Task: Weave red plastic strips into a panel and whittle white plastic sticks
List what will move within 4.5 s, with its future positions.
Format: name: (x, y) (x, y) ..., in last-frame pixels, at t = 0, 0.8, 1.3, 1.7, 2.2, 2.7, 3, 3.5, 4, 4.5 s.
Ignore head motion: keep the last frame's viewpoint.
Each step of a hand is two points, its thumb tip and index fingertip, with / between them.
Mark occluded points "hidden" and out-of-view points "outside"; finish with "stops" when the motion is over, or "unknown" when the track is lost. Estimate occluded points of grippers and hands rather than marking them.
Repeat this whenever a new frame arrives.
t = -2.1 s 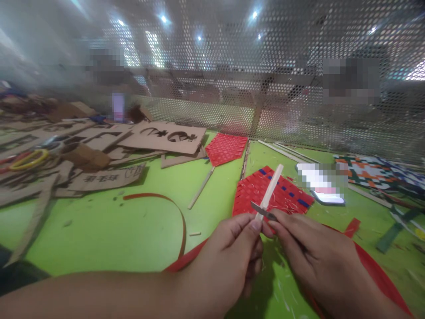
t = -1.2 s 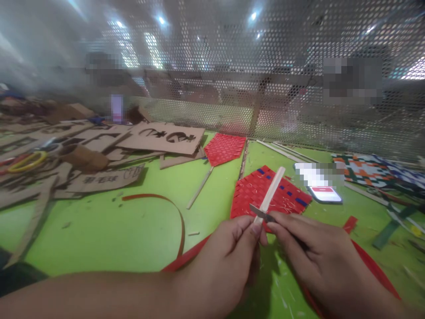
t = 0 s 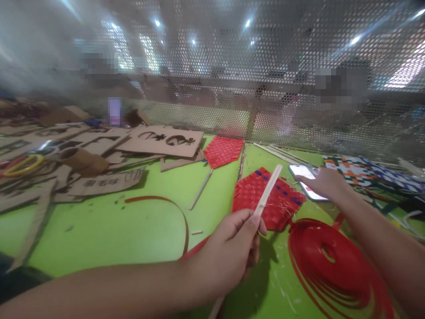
small metal knife: (295, 187) (281, 192) (261, 215) (260, 212) (261, 211) (259, 216) (259, 213) (260, 216) (261, 212) (260, 212)
left hand: (260, 214)/(261, 236) (261, 213)/(264, 234) (261, 219)/(263, 239) (264, 218)/(260, 243) (265, 217)/(266, 238) (262, 218)/(263, 237) (267, 216)/(265, 239) (268, 217)/(269, 235) (263, 214)/(270, 229) (263, 218)/(263, 241)
right hand: (301, 171)/(312, 178) (290, 207)/(277, 202) (280, 236)/(265, 224) (285, 235)/(268, 221) (281, 230)/(268, 216) (277, 231)/(265, 219) (279, 229)/(265, 219) (276, 232)/(260, 225) (281, 230)/(266, 219) (278, 229)/(264, 219)

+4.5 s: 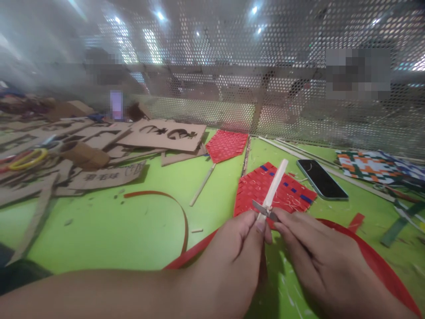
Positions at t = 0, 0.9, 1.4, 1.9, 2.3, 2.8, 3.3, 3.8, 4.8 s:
long flat white stick: (272, 191) (273, 193) (280, 192) (280, 193) (281, 194) (281, 191) (278, 193) (278, 194) (279, 216)
small metal knife: (266, 211) (272, 211) (282, 205) (282, 205) (282, 205) (280, 210) (271, 213) (272, 211) (295, 195)
red woven panel with blue stripe: (274, 191) (274, 191) (274, 191) (274, 191) (274, 191) (274, 191) (274, 191) (274, 191) (266, 195)
left hand: (269, 218)/(269, 244) (266, 212)/(268, 235) (270, 215)/(279, 237) (275, 219)/(283, 235) (278, 220)/(287, 236) (275, 214)/(277, 240) (270, 220)/(271, 252) (269, 219)/(272, 253) (242, 207)/(220, 211)
right hand: (287, 231)/(270, 219) (290, 232)/(276, 221) (292, 221)/(288, 238) (292, 222)/(276, 216) (296, 218)/(278, 210) (291, 224)/(275, 214) (283, 228)/(269, 224) (283, 225)/(269, 221) (300, 209)/(282, 195)

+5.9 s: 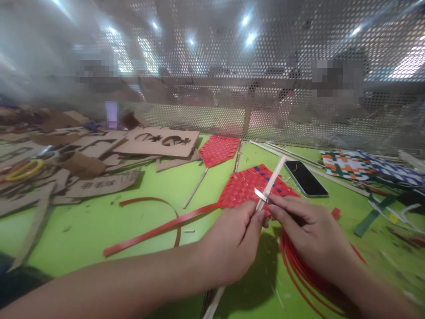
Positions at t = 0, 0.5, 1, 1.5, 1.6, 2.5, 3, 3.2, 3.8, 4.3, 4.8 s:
long flat white stick: (267, 191) (266, 191) (262, 190) (261, 188) (262, 190) (260, 191) (251, 182) (256, 185) (266, 193) (260, 188) (264, 193)
small metal knife: (265, 198) (265, 199) (260, 199) (261, 201) (261, 203) (260, 203) (266, 199) (264, 203) (263, 206) (264, 204) (262, 208)
left hand: (266, 211)/(262, 230) (264, 210)/(262, 233) (258, 212)/(259, 232) (263, 214)/(260, 236) (263, 215)/(261, 236) (264, 215)/(260, 237) (249, 202)/(254, 225) (253, 210)/(258, 230) (266, 216)/(265, 243) (256, 212)/(258, 235) (267, 221)/(263, 244)
right hand: (271, 207)/(258, 198) (274, 210)/(261, 201) (270, 211)/(255, 202) (269, 212)/(256, 208) (268, 213)/(255, 208) (269, 213)/(254, 212) (275, 211)/(263, 207) (275, 213)/(261, 211) (273, 216)/(262, 218) (276, 215)/(263, 212) (271, 219)/(262, 222)

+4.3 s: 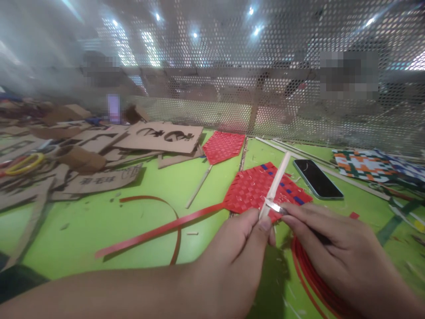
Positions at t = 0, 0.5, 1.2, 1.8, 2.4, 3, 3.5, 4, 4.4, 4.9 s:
long flat white stick: (273, 190) (277, 196) (277, 193) (277, 195) (279, 196) (287, 191) (287, 190) (288, 190) stops
small metal knife: (277, 208) (275, 212) (276, 207) (275, 212) (275, 213) (292, 197) (290, 202) (289, 204) (287, 206) (286, 203)
left hand: (269, 218)/(270, 244) (282, 229)/(277, 254) (276, 223)/(275, 244) (284, 230)/(283, 254) (287, 231)/(289, 249) (276, 218)/(285, 250) (280, 216)/(288, 251) (279, 217)/(288, 246) (275, 223)/(273, 258) (278, 219)/(276, 252)
right hand: (291, 221)/(276, 217) (286, 226)/(274, 228) (291, 221)/(275, 216) (286, 227)/(275, 234) (286, 226)/(275, 224) (298, 213)/(286, 220) (296, 217)/(289, 232) (295, 218)/(286, 231) (292, 219)/(275, 223) (290, 222)/(281, 233)

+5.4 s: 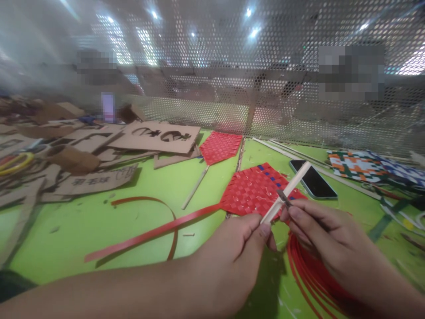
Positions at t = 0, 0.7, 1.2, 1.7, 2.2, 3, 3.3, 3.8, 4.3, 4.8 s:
left hand: (274, 223)/(273, 252) (273, 220)/(272, 249) (272, 217)/(272, 245) (271, 224)/(266, 252) (273, 223)/(271, 251) (270, 216)/(268, 243) (271, 221)/(270, 247) (267, 216)/(267, 241) (271, 221)/(267, 247) (269, 215)/(266, 237)

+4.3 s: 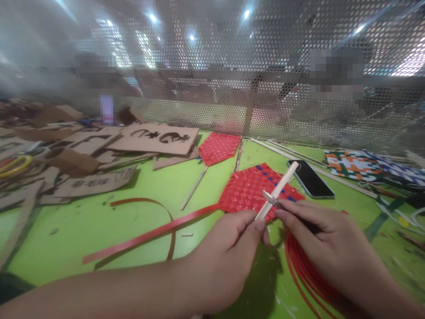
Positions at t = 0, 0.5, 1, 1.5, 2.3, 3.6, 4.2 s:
long flat white stick: (276, 193) (274, 194) (260, 194) (273, 199) stops
small metal knife: (274, 202) (274, 202) (291, 195) (295, 193) (266, 209) (265, 210) (264, 205)
left hand: (267, 219)/(264, 245) (266, 213)/(264, 235) (260, 209)/(260, 230) (270, 216)/(269, 242) (274, 219)/(271, 231) (271, 218)/(267, 240) (270, 216)/(267, 237)
right hand: (280, 215)/(266, 207) (281, 212)/(269, 204) (293, 202)/(281, 197) (294, 194)/(285, 193) (279, 220)/(263, 214) (274, 223)/(264, 228) (276, 218)/(263, 215)

